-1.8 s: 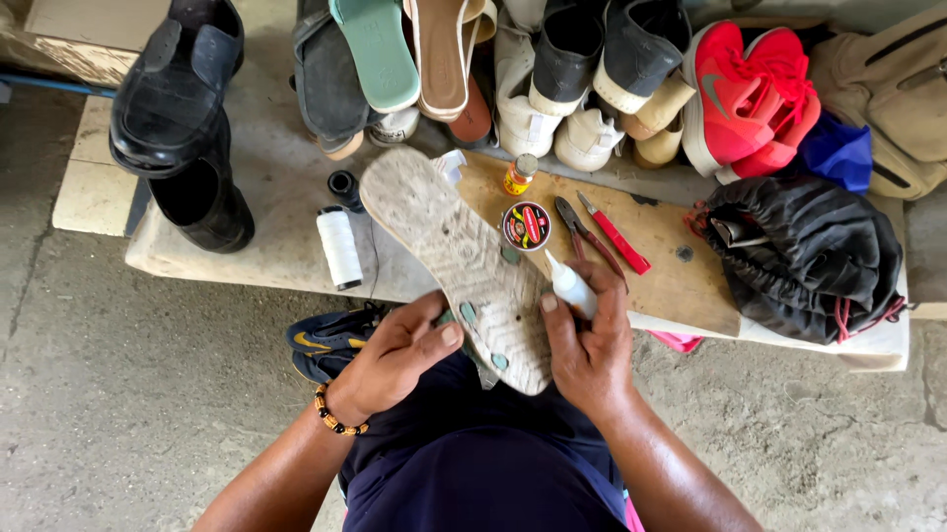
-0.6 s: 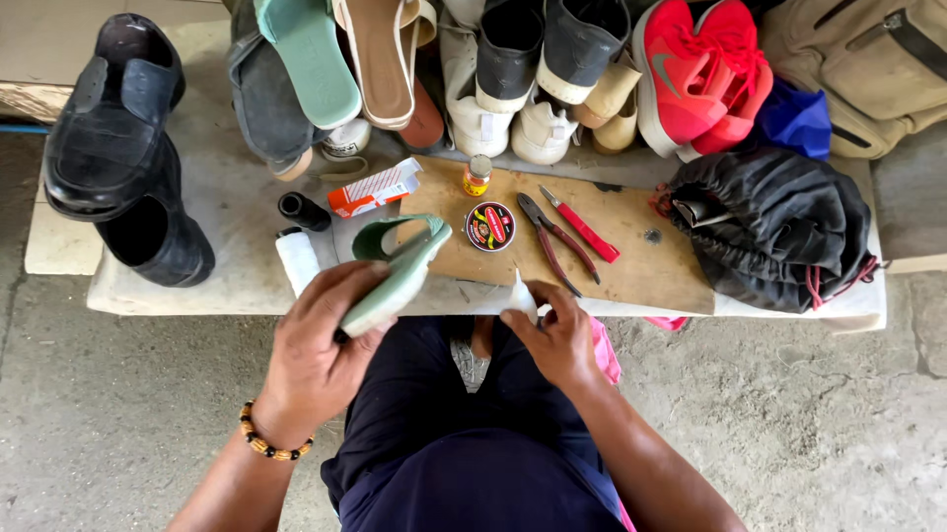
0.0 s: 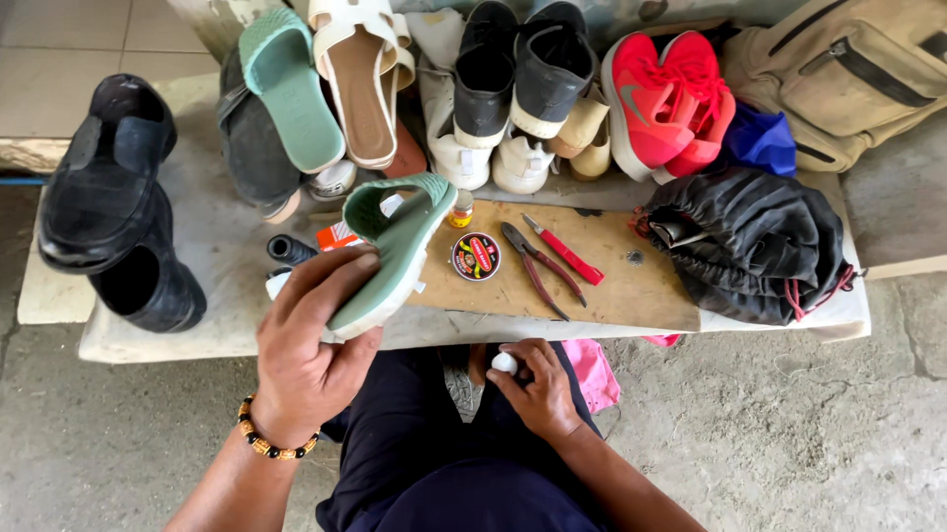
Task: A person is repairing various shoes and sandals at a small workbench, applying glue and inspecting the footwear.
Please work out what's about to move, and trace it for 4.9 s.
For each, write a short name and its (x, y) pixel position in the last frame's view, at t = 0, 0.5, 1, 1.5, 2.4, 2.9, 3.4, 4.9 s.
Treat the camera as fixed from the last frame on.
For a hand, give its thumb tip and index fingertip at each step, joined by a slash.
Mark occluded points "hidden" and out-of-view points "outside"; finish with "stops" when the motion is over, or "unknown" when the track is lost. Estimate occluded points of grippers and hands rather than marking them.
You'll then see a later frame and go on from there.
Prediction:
green woven slide sandal: (388, 251) (389, 198) (560, 138) (664, 75) (629, 91) stops
green woven slide sandal: (290, 89) (290, 89) (290, 89) (290, 89) (294, 77) (274, 50) (363, 42) outside
cream sandal with tan insole: (357, 77) (357, 77) (357, 77) (357, 77) (357, 77) (357, 77) (357, 77) outside
cream sandal with tan insole: (397, 66) (397, 66) (397, 66) (397, 66) (397, 66) (397, 66) hidden (371, 11)
left hand: (373, 303)/(371, 259) (388, 241)/(370, 194) (554, 194)/(569, 136) (654, 125)/(715, 85) (325, 101)/(291, 68) (308, 99)/(260, 42) (400, 127)/(354, 67) (380, 95)/(293, 27)

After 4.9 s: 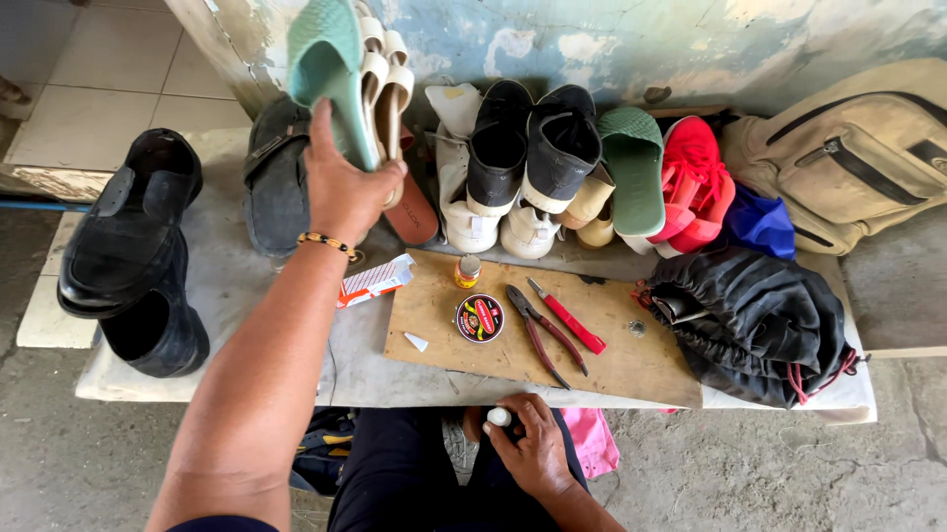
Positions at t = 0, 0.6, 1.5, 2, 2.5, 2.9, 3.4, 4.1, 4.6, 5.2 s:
green woven slide sandal: (331, 77) (376, 115) (335, 79) (347, 117) (344, 121) stops
cream sandal with tan insole: (371, 81) (420, 150) (387, 74) (394, 108) (390, 116) (388, 125) stops
cream sandal with tan insole: (395, 92) (418, 160) stops
left hand: (397, 164)/(322, 100) (410, 179)/(361, 118) (369, 158)/(333, 101) (387, 202)/(353, 145) (342, 201)/(348, 164) (416, 362)/(420, 349) (428, 436)/(429, 434) stops

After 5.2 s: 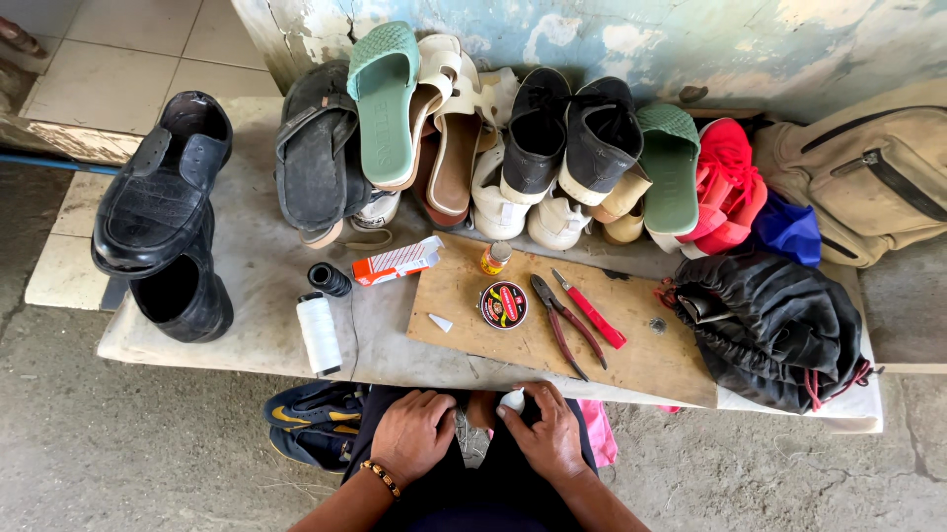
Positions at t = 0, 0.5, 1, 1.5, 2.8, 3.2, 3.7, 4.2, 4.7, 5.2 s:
green woven slide sandal: (383, 103) (383, 103) (383, 103) (383, 103) (387, 95) (370, 70) (426, 99) (389, 62) (450, 122) (451, 126)
cream sandal with tan insole: (426, 102) (426, 102) (426, 102) (426, 102) (431, 95) (420, 58) (473, 111) (477, 127) stops
pair of black flip-flops: (318, 149) (318, 149) (318, 149) (318, 149) (318, 149) (318, 149) (318, 149) (318, 149) (318, 149) (330, 117)
left hand: (450, 414)/(449, 411) (450, 414)/(449, 411) (452, 414)/(449, 410) (452, 413)/(450, 409) (422, 182)/(384, 106) (400, 146)/(365, 83) (450, 163)/(422, 116) (395, 152)/(370, 81) (442, 210)/(434, 149) (364, 168)/(317, 120)

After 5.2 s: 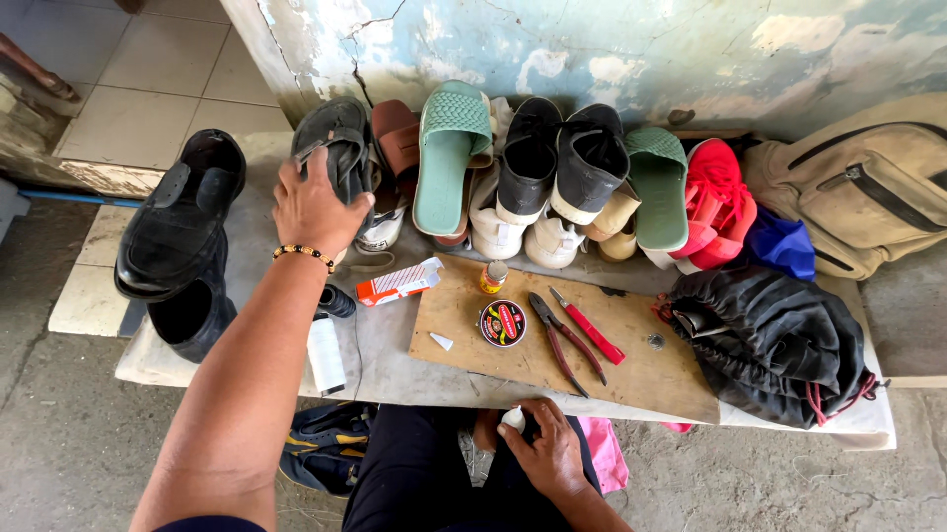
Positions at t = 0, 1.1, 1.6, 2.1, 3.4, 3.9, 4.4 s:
pair of black flip-flops: (334, 151) (329, 144) (262, 119) (243, 150) (196, 303) stops
grey sandal with beige sole: (330, 258) (330, 258) (330, 258) (330, 258) (292, 183) (256, 170) (269, 154)
left hand: (367, 197)/(323, 154) (379, 197)/(312, 151) (290, 154)/(249, 130) (289, 191)/(252, 165) (299, 214)/(292, 221) (247, 207)/(250, 203) (248, 212)/(253, 193)

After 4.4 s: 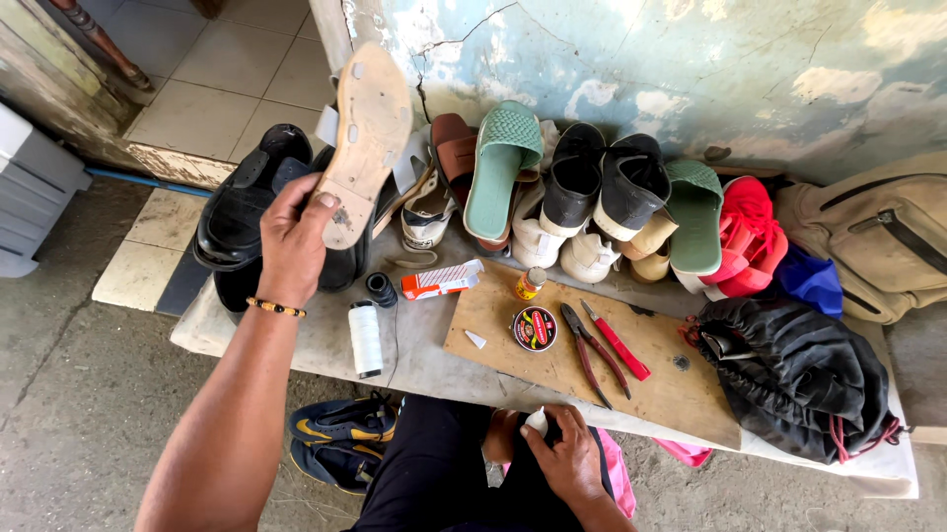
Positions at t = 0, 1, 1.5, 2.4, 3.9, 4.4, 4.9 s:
small white glue bottle: (536, 423) (494, 308) (493, 316) hidden hidden hidden hidden
grey sandal with beige sole: (364, 145) (414, 271) (415, 273) (528, 369) (435, 404) (434, 407) (414, 396)
left hand: (329, 196)/(334, 180) (340, 358)/(354, 331) (347, 362)/(357, 329) (466, 434)/(463, 397) (353, 349)/(454, 332) (352, 350)/(449, 338) (325, 339)/(422, 339)
right hand: (526, 430)/(544, 413) (487, 315)/(504, 297) (481, 325)/(497, 302) (537, 436)/(487, 443) (514, 387)/(510, 362) (515, 395)/(515, 374) (548, 387)/(521, 363)

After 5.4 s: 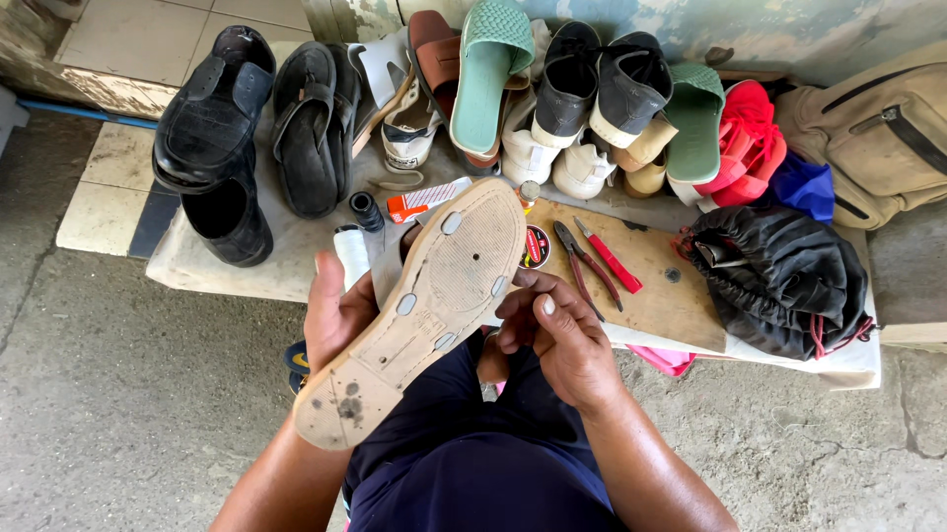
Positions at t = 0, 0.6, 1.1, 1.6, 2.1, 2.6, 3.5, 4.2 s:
grey sandal with beige sole: (420, 310) (481, 304) (471, 313) (452, 344) (452, 342) (450, 340) (409, 316) (418, 317)
left hand: (318, 243)/(431, 249) (503, 355)/(503, 276) (484, 337)/(489, 289) (429, 296)/(464, 292) (420, 298)/(443, 295) (417, 299)/(443, 291) (363, 271)/(395, 260) (377, 277)/(403, 262)
right hand: (545, 300)/(518, 275) (508, 334)/(504, 272) (531, 313)/(526, 304) (505, 311)/(508, 307) (506, 308)/(508, 306) (509, 311)/(510, 309) (548, 326)/(548, 327) (507, 317)/(508, 315)

